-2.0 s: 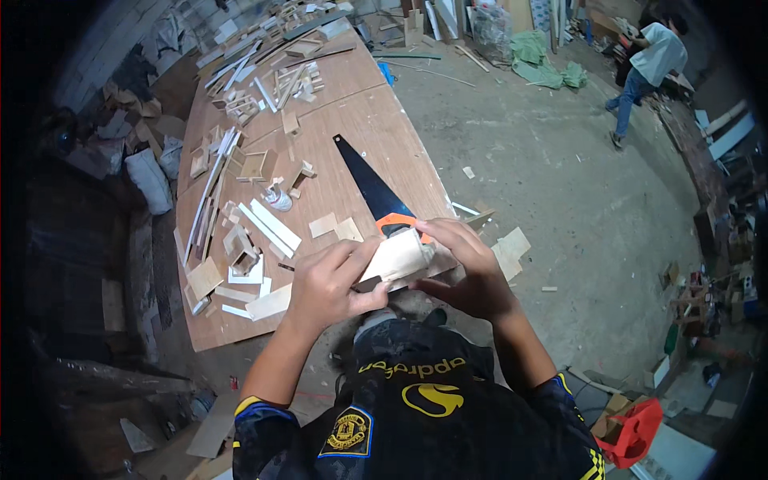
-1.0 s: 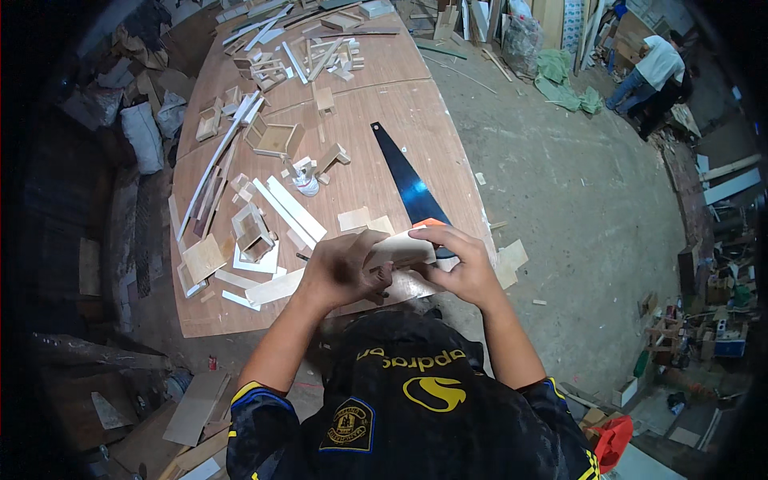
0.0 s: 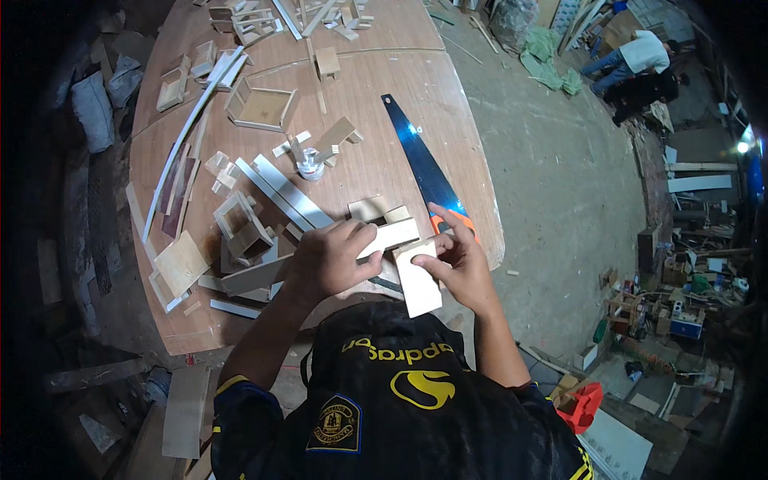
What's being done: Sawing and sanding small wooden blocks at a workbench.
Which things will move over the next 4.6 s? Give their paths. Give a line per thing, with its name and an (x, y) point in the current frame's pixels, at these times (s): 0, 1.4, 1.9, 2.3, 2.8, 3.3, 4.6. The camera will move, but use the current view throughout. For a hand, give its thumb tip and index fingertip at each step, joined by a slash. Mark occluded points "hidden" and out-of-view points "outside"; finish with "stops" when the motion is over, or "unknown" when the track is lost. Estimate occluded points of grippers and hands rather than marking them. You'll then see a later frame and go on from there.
long pale wooden strip: (314, 258) (323, 270) (322, 271) (324, 267) (338, 258) stops
flat rectangular plywood block: (419, 277) (427, 265) (433, 267) (434, 267) (439, 268) (448, 268) (452, 267)
left hand: (375, 255)/(369, 236) (388, 262)/(384, 235) (390, 270)/(397, 239) (390, 273)/(398, 244) (395, 274)/(401, 246) (403, 275)/(412, 245) (409, 273)/(412, 246)
right hand: (414, 263)/(430, 209) (425, 284)/(440, 246) (431, 289)/(446, 250) (432, 294)/(456, 253) (431, 302)/(452, 257) (441, 299)/(464, 256) (448, 293)/(472, 250)

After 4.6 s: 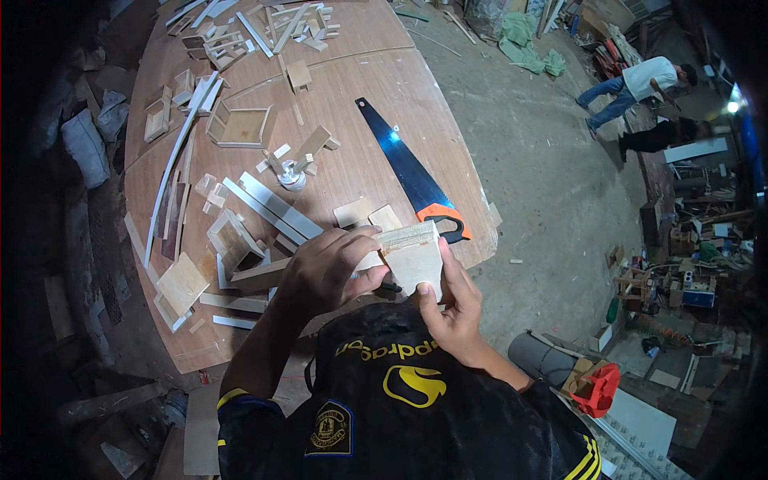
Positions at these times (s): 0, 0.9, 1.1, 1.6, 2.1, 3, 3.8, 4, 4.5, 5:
hand saw with orange handle: (412, 172) (412, 172) (412, 172) (412, 172) (413, 173) (542, 205) (547, 169) (537, 157) (524, 153) (522, 154)
long pale wooden strip: (310, 265) (301, 276) (299, 281) (297, 345) (296, 326) (432, 272) (441, 198) (442, 199) (446, 199) (448, 200)
flat rectangular plywood block: (412, 257) (399, 263) (414, 251) (337, 253) stops
left hand: (382, 269)/(374, 241) (369, 271)/(361, 244) (343, 271)/(332, 245) (319, 329)/(304, 317) (320, 313)/(307, 298) (459, 258)/(455, 244) (468, 197)/(469, 180) (469, 197)/(466, 182) (476, 196)/(469, 187) (475, 195)/(469, 186)
right hand: (423, 285)/(441, 239) (416, 284)/(427, 238) (417, 258)/(427, 222) (348, 259)/(344, 236) (445, 238)/(440, 222) (543, 256)/(547, 251) (552, 231)/(557, 224) (545, 224)/(548, 216) (536, 215)/(537, 210) (532, 216)/(534, 211)

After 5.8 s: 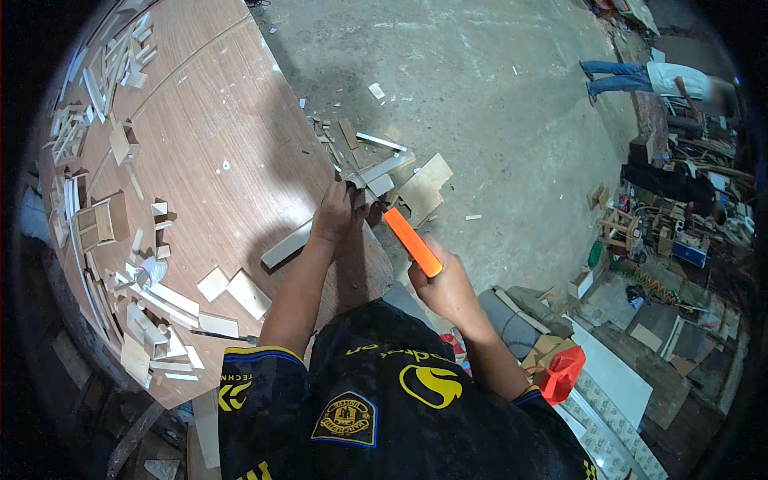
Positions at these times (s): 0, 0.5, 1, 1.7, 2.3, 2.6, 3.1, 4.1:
hand saw with orange handle: (376, 199) (387, 222) (410, 255) (425, 273) (414, 251) (417, 256) (402, 236) (397, 225)
right hand: (417, 267)/(417, 257) (426, 288)/(427, 283) (450, 333)/(453, 326) (475, 368)/(476, 351) (458, 351)/(460, 334) (461, 334)/(460, 325) (452, 321)/(453, 313) (439, 299)/(437, 291)

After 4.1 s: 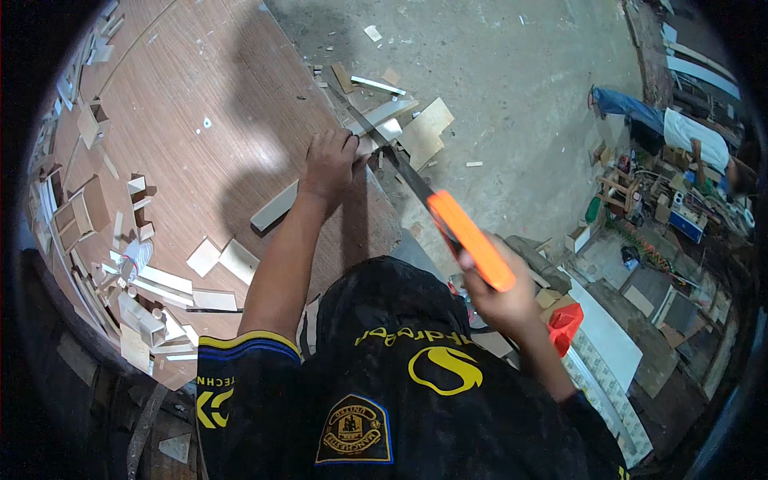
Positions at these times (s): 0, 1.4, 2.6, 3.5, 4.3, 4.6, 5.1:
hand saw with orange handle: (414, 180) (437, 196) (413, 168) (401, 163) (385, 140) (394, 149) (391, 141)
right hand: (462, 265)/(460, 256) (484, 268)/(479, 255) (462, 241)/(459, 230) (457, 233)/(452, 221) (439, 210)/(436, 201) (442, 218)/(438, 205) (438, 211)/(436, 195)

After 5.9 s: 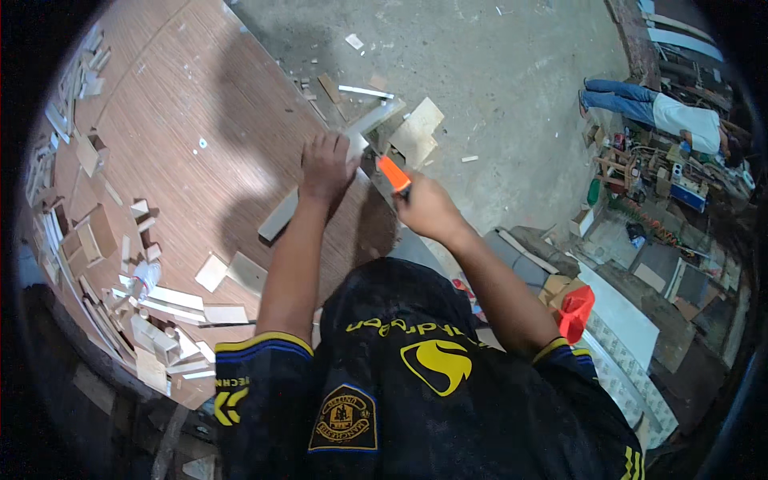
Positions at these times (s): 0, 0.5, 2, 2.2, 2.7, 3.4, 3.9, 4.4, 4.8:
hand saw with orange handle: (371, 157) (533, 175) (536, 234) (536, 233) (537, 236) (574, 268) (580, 256) (560, 239) (507, 284)
long pale wooden strip: (316, 186) (303, 186) (460, 319) (440, 327) (472, 342) (537, 302) (549, 310) (429, 386) (332, 431)
left hand: (358, 155)/(343, 141) (349, 157)/(337, 140) (436, 322)/(439, 299) (414, 337)/(412, 313) (462, 358)/(452, 318) (528, 310)/(544, 286) (539, 319)/(559, 296) (360, 447)/(357, 427) (240, 450)/(266, 463)
right hand: (414, 200)/(410, 186) (549, 239)/(553, 236) (546, 272)/(548, 264) (544, 270)/(547, 263) (549, 267)/(549, 261) (545, 322)/(552, 296) (549, 308)/(556, 288) (548, 280)/(557, 274) (517, 314)/(526, 315)

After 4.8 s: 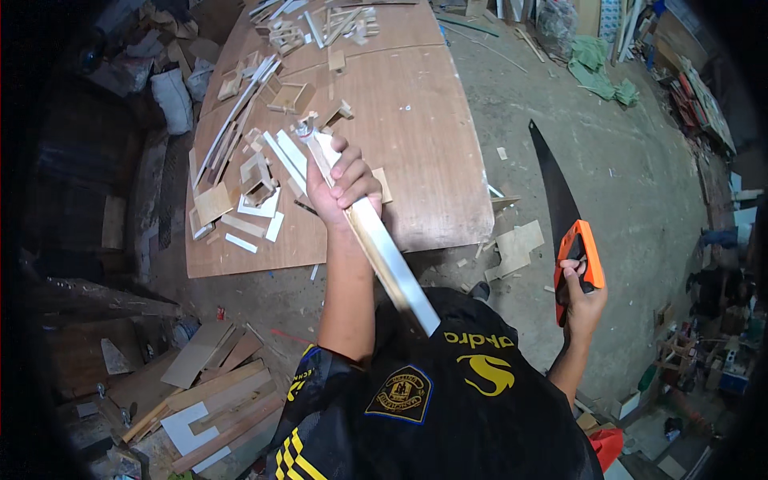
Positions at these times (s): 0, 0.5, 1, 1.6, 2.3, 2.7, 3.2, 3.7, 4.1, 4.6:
hand saw with orange handle: (564, 216) (511, 204) (514, 195) (473, 185) (583, 273) (606, 269) (608, 276) (601, 268) (582, 240) (575, 227)
long pale wooden strip: (370, 228) (317, 197) (259, 232) (344, 214) (443, 187) (441, 188) (433, 190) (440, 180) (443, 183) (447, 182)
left hand: (313, 147)/(335, 143) (244, 171)/(264, 161) (227, 266)/(234, 257) (293, 234)/(305, 227) (397, 188)/(407, 189) (416, 200)/(403, 190) (448, 194)/(450, 178) (453, 175)/(456, 167) (464, 187)/(465, 170) (469, 184)/(471, 170)
right hand: (570, 269)/(578, 273) (528, 268)/(536, 271) (530, 250)/(534, 256) (502, 251)/(509, 254) (569, 323)/(571, 327) (598, 319)/(599, 322) (600, 325)/(603, 328) (592, 312)/(595, 317) (580, 285)/(584, 288) (576, 271)/(581, 274)

